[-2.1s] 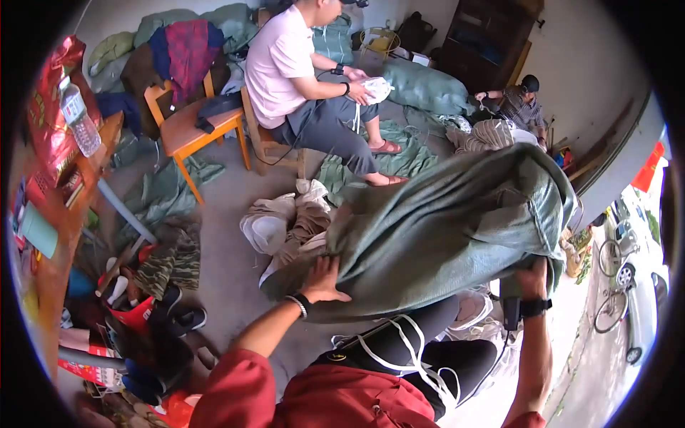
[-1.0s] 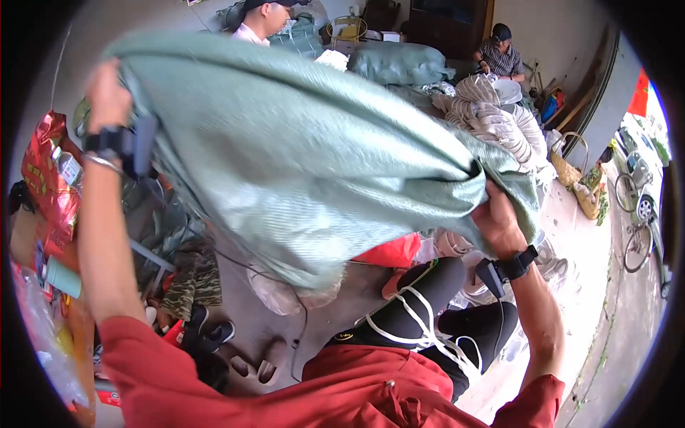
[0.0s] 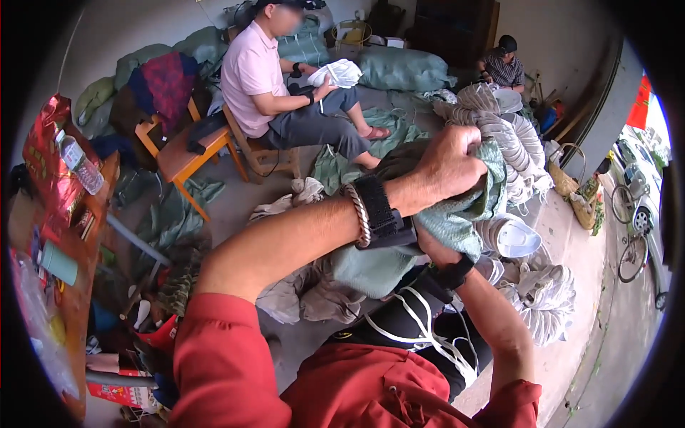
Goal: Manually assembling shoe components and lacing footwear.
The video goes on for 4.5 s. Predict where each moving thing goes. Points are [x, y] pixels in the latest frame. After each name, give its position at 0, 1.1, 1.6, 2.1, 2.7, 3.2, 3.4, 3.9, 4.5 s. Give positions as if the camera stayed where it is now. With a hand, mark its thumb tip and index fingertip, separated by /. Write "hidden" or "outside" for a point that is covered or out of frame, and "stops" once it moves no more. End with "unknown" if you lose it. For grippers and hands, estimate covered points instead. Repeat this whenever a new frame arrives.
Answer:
green woven sack: [433, 209] [450, 199] [452, 208] [465, 191] [538, 206] [540, 252] [516, 233] [524, 167] [570, 393]
bunch of green plastic strands: hidden [359, 245] [293, 247] [234, 117] hidden hidden hidden [430, 118] [497, 305]
left hand: [479, 165]/[477, 155] [327, 271]/[317, 266] [257, 264]/[258, 268] [94, 76]/[98, 73] [387, 251]/[376, 216] [384, 271]/[383, 268] [363, 220]/[363, 222] [350, 13]/[356, 11] [476, 291]/[476, 288]
right hand: [412, 216]/[408, 198] [518, 176]/[501, 171] [525, 188]/[512, 174] [530, 165]/[515, 156] [624, 208]/[615, 195] [631, 245]/[627, 228] [620, 255]/[623, 238] [619, 267]/[620, 254] unknown

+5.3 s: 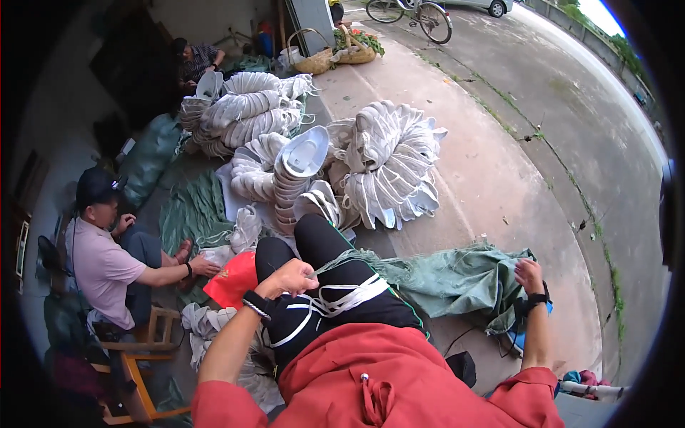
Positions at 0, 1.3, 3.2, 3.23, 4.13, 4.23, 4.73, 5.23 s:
green woven sack: [466, 284] [457, 294] stops
bunch of green plastic strands: [340, 261] [321, 236] [281, 278] [282, 276] [258, 314] [249, 314] [285, 277] [246, 322]
left hand: [319, 281]/[315, 281] [321, 237]/[321, 226] [328, 259]/[307, 218] [346, 258]/[331, 216] [205, 362]/[210, 365] [190, 368]/[195, 371] outside unknown
right hand: [523, 262]/[521, 260] [301, 224]/[292, 222] [343, 242]/[344, 245] [340, 242]/[341, 246] [341, 228]/[346, 232] [340, 218]/[346, 222] [336, 227]/[343, 230] [248, 324]/[261, 330]

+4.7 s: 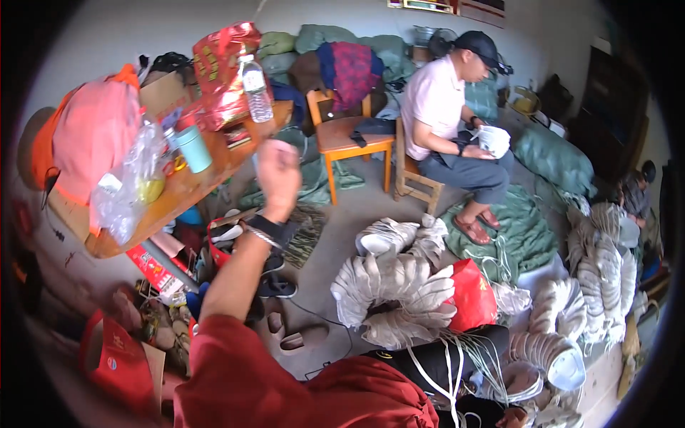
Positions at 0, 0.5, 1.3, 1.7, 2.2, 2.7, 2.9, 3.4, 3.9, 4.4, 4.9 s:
scissors with red and yellow handles: hidden [191, 161] hidden hidden hidden hidden [151, 93] [564, 278] outside outside outside
bunch of green plastic strands: [479, 358] [474, 358] [489, 352] [478, 350] [488, 355] [485, 355] [485, 364] [482, 380] [504, 395] [501, 399] outside
left hand: [291, 150]/[289, 153] [202, 169]/[199, 166] [200, 148]/[202, 145] [187, 162]/[187, 165] [188, 164]/[182, 162] [151, 132]/[147, 140] [146, 101]/[144, 104] [541, 252]/[541, 250] outside outside outside
right hand: [511, 410]/[506, 415] [472, 360]/[464, 369] [514, 414]/[511, 416] [487, 389]/[486, 390] [522, 409]/[521, 408] [517, 406]/[516, 405] [515, 412]/[515, 407] [505, 412]/[502, 411] outside/[512, 424] outside outside

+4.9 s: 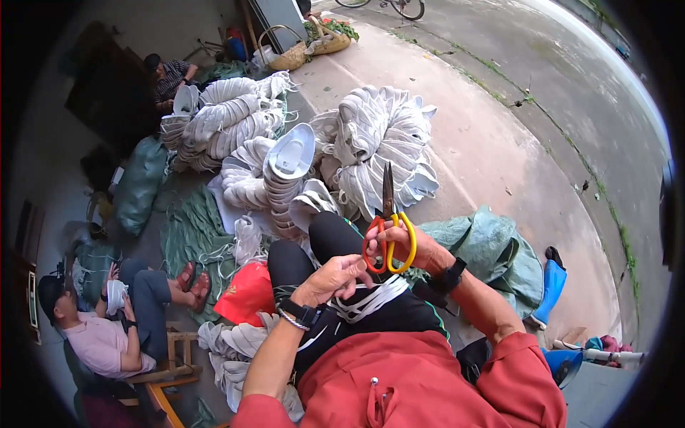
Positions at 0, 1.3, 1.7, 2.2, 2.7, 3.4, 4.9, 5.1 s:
scissors with red and yellow handles: [389, 221] [388, 289] [369, 286] [371, 285] [363, 292] [361, 305] stops
bunch of green plastic strands: [359, 273] [332, 259] [326, 282] [326, 275] [308, 283] [321, 284] stops
left hand: [364, 260]/[371, 270] [308, 262]/[313, 269] [310, 301]/[314, 305] [305, 290]/[313, 298] [271, 285]/[284, 297] [319, 278]/[329, 275] [320, 275]/[325, 279] [317, 272]/[325, 279]
right hand: [382, 234]/[372, 236] [394, 281]/[382, 321] [370, 266]/[375, 307] [380, 271]/[373, 314] [375, 275]/[371, 321] [380, 285]/[361, 339] [384, 283]/[354, 332] [380, 284]/[366, 332]

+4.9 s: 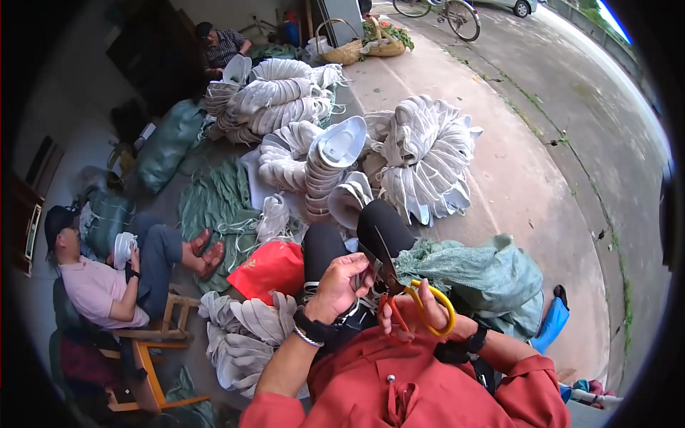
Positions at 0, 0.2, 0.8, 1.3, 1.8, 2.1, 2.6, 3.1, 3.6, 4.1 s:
scissors with red and yellow handles: [399, 289] [400, 288] [396, 284] [403, 286] [405, 280] [449, 229] [414, 241] [435, 267] [426, 253] [416, 243]
bunch of green plastic strands: [364, 270] [366, 268] [367, 268] [375, 271] [383, 274] [354, 272] [246, 289] [224, 313] [213, 318] [210, 331]
right hand: [431, 274]/[390, 318] [427, 274]/[401, 320] [428, 270]/[378, 309] [438, 270]/[391, 319] [436, 258]/[405, 299] [468, 221]/[437, 248] [410, 259]/[426, 252] [436, 255]/[419, 285] [432, 238]/[417, 272] [425, 225]/[408, 259]

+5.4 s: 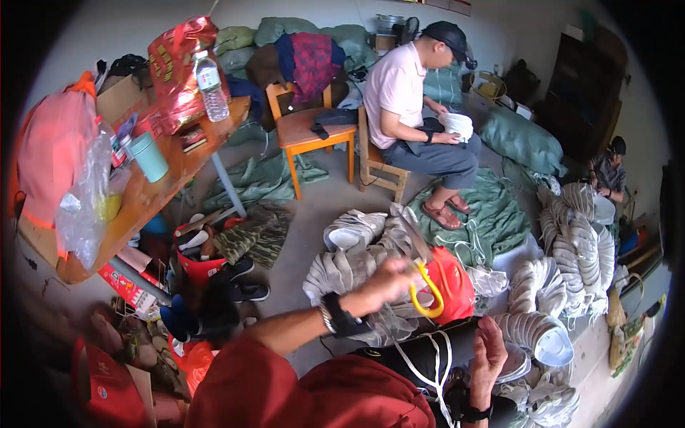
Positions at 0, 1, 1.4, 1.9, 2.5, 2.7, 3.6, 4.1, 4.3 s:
scissors with red and yellow handles: [420, 265] [130, 214] [129, 202] [129, 201] [124, 207] [124, 207] [124, 207] hidden hidden
bunch of green plastic strands: [391, 305] [196, 268] [197, 260] [192, 250] [188, 264] [187, 262] [404, 253] [512, 326] [512, 337]
left hand: [420, 274]/[422, 273] [131, 216]/[135, 217] [128, 208]/[131, 200] [134, 192]/[137, 188] [127, 200]/[122, 200] [129, 197]/[126, 199] [415, 248]/[430, 238] [526, 323]/[525, 331] [528, 329]/[529, 335]
right hand: [479, 339]/[487, 321] [463, 364]/[461, 357] [462, 376]/[464, 360] [462, 379]/[463, 369] [465, 377]/[467, 365] [466, 377]/[468, 365] [465, 363]/[463, 354] [512, 338]/[522, 319] [504, 342]/[508, 331]

